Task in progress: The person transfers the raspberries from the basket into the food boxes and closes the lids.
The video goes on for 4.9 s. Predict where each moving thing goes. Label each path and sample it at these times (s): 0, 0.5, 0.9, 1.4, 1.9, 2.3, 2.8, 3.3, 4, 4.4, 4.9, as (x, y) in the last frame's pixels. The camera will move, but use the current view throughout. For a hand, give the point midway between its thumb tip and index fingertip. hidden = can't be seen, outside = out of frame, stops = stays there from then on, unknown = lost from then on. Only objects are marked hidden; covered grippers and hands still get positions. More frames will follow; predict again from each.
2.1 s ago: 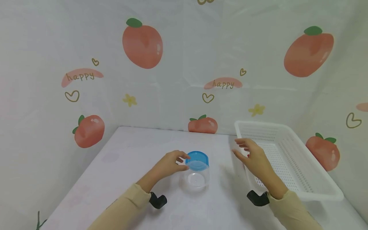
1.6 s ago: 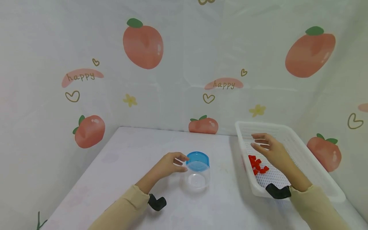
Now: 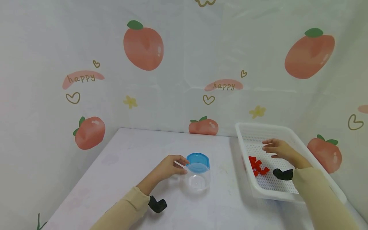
red raspberry: (266, 170) (266, 170) (266, 170) (266, 170) (266, 170) (266, 170) (266, 170) (266, 169) (264, 160) (259, 148) (251, 134)
right hand: (263, 147) (267, 156) (266, 159) (266, 165) (266, 170) (265, 171) (264, 171) (265, 171) (265, 163) (260, 150) (250, 134)

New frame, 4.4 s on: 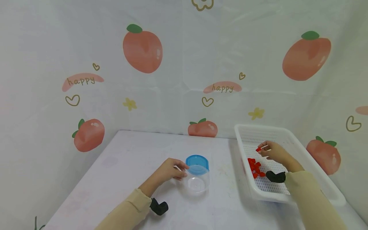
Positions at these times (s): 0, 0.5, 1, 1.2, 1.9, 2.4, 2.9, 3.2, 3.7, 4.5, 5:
red raspberry: (258, 149) (250, 135) (232, 138) (226, 142) (208, 161) (203, 168) (203, 171) (202, 172) (202, 172) (202, 185) (202, 185)
right hand: (258, 152) (249, 136) (232, 139) (225, 143) (206, 163) (201, 171) (200, 173) (199, 174) (199, 175) (199, 175) (201, 171)

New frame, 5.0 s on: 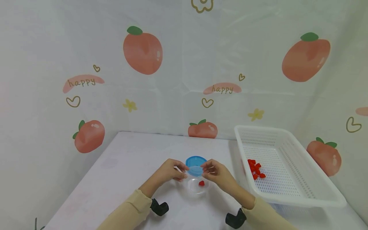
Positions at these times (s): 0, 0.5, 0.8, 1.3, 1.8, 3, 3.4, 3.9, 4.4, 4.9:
right hand: (200, 172) (209, 156) (219, 145) (241, 132) (256, 132) (259, 153) (258, 161) (260, 166) stops

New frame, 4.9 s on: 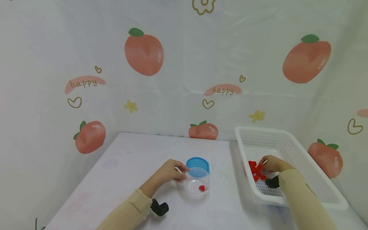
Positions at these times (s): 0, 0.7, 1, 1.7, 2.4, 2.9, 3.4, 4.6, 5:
red raspberry: (259, 167) (261, 157) (263, 150) (261, 134) (253, 126) (238, 132) (223, 145) (205, 174) (205, 175)
right hand: (261, 170) (262, 159) (262, 153) (260, 134) (252, 127) (237, 135) (221, 147) (203, 177) (202, 177)

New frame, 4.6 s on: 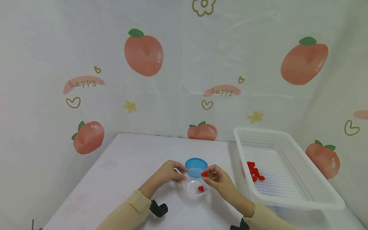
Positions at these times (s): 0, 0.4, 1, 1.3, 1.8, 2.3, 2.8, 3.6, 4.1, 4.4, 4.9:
red raspberry: (205, 174) (204, 175) (202, 177) (198, 193) stops
right hand: (202, 177) (201, 178) (201, 178) (201, 179) (201, 179) (202, 176) (215, 159) (246, 137) (252, 139) (255, 142) (257, 154)

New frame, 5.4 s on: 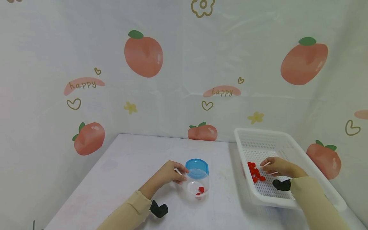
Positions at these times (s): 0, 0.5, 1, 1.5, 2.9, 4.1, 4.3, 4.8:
red raspberry: (262, 179) (262, 179) (262, 179) (261, 178) (261, 175) (262, 141) (259, 138) (252, 135)
right hand: (262, 169) (262, 177) (261, 179) (262, 180) (263, 177) (261, 141) (259, 138) (250, 137)

